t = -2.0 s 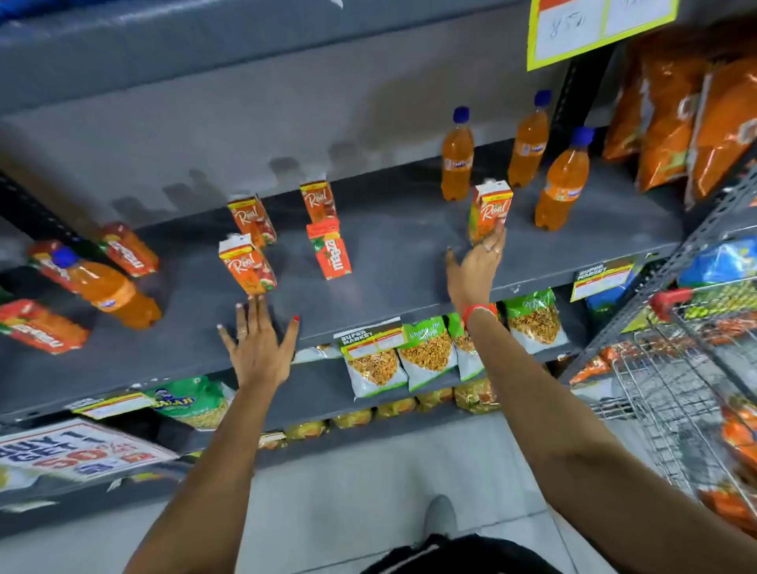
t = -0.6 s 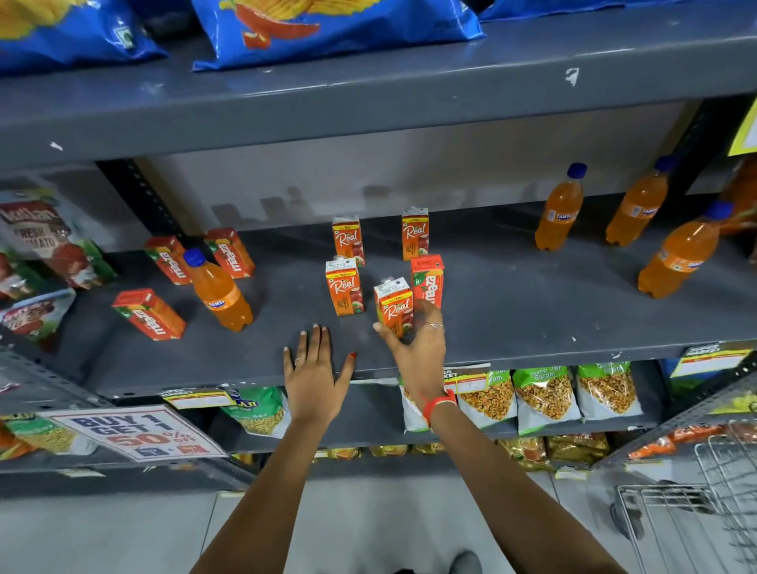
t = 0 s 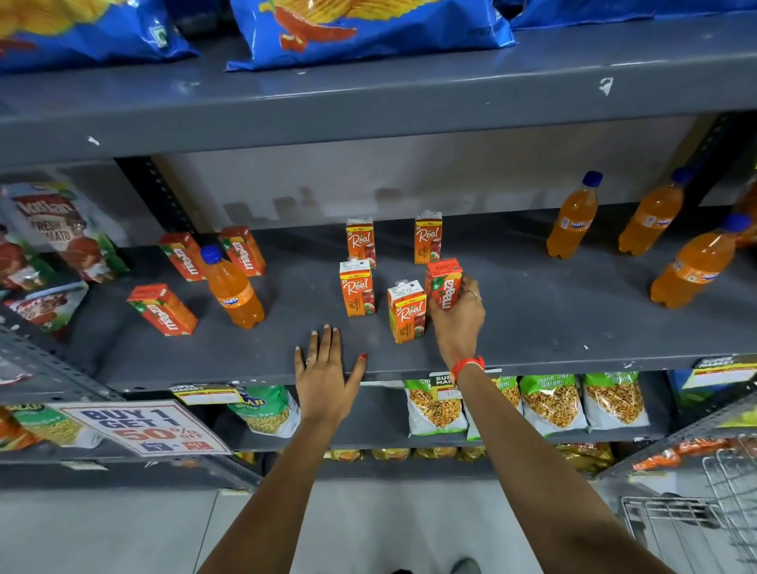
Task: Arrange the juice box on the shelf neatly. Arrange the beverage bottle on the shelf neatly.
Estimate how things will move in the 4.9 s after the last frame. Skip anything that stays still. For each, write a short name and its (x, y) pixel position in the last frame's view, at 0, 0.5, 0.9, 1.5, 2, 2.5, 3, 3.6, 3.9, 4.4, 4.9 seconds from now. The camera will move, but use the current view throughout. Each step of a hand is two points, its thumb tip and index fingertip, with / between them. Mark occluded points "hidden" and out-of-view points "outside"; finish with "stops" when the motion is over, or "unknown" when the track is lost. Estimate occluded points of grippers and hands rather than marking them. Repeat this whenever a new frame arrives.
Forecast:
red Maaza juice box: (445, 284) (422, 336) (302, 311) (277, 292) stops
orange Fanta bottle with blue cap: (234, 290) (234, 290) (234, 290) (234, 290) (235, 290) (292, 317) (483, 314) (602, 271) (602, 268) (603, 277) (603, 277)
left hand: (360, 355)/(333, 330) (327, 367)/(300, 338) (238, 364)/(213, 341) (225, 364)/(204, 339) (225, 365)/(204, 339) (263, 373)/(251, 345) (379, 361)/(361, 330) (398, 357)/(372, 335) stops
right hand: (427, 294)/(454, 277) (398, 344)/(431, 331) (280, 322)/(311, 306) (247, 296)/(300, 268) (204, 286)/(226, 257) (259, 311)/(288, 279) (465, 298)/(496, 277) (601, 256)/(632, 238) (604, 255)/(633, 234) (578, 283)/(610, 259) (402, 326)/(412, 296)

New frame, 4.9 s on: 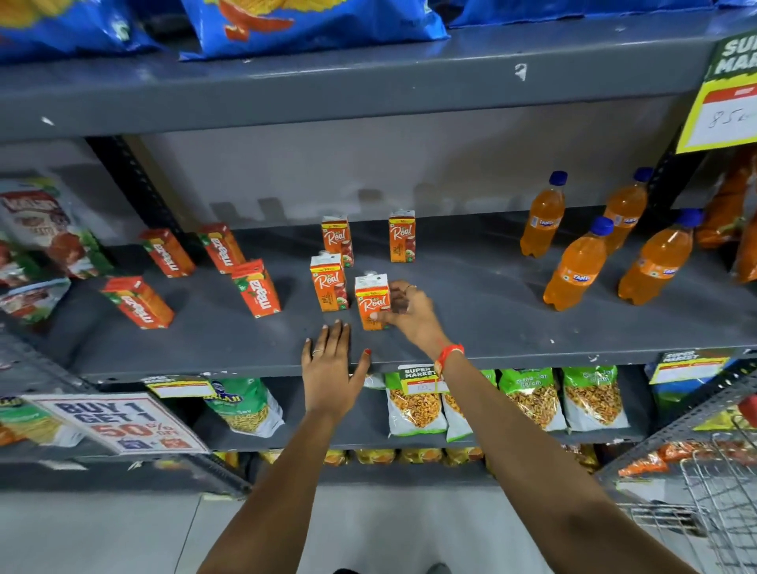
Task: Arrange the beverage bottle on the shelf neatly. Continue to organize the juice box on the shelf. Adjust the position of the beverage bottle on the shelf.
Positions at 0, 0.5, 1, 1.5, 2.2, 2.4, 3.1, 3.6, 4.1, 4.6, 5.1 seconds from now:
orange Real juice box: (373, 301) (405, 279) (395, 278) (406, 279) stops
red Maaza juice box: (255, 288) (255, 288) (255, 288) (259, 288) (213, 296) (213, 295) (208, 292) stops
left hand: (364, 351)/(343, 326) (364, 351)/(344, 325) (296, 352)/(281, 329) (211, 351)/(191, 328) (208, 353)/(191, 329) (201, 341)/(175, 315) (204, 322)/(204, 296) (260, 321)/(253, 294) (293, 282)/(328, 283) (343, 296)/(354, 286) (386, 285)/(406, 283)
right hand: (371, 319)/(383, 290) (399, 289)/(411, 270) (379, 308)/(381, 279) (251, 309)/(273, 274) (210, 311)/(224, 289) (209, 313)/(225, 289) (211, 323)/(212, 294) (316, 330)/(331, 300) (327, 323)/(339, 285) (397, 328)/(428, 295) (406, 317)/(409, 284)

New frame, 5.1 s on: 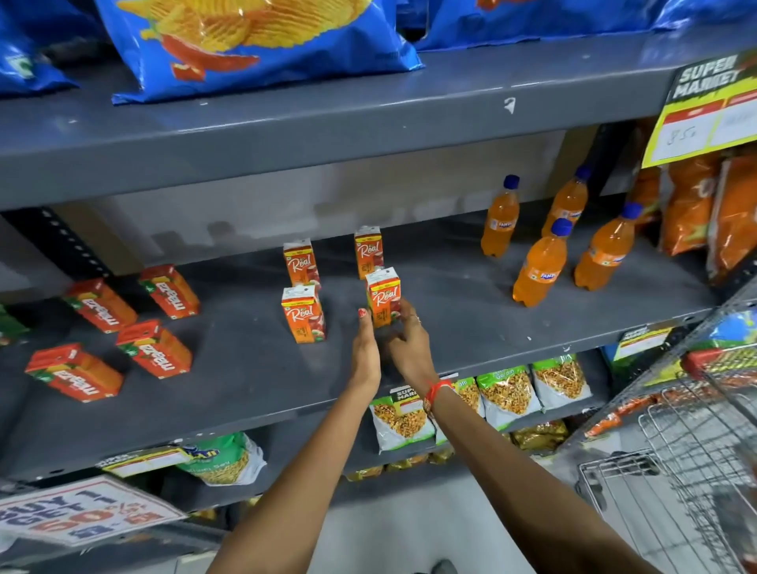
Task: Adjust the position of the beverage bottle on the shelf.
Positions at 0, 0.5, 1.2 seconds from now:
left hand: (365, 309)/(386, 304) (364, 313)/(365, 308) (513, 267)/(522, 275)
right hand: (390, 338)/(387, 304) (397, 341)/(405, 300) (530, 303)/(546, 274)

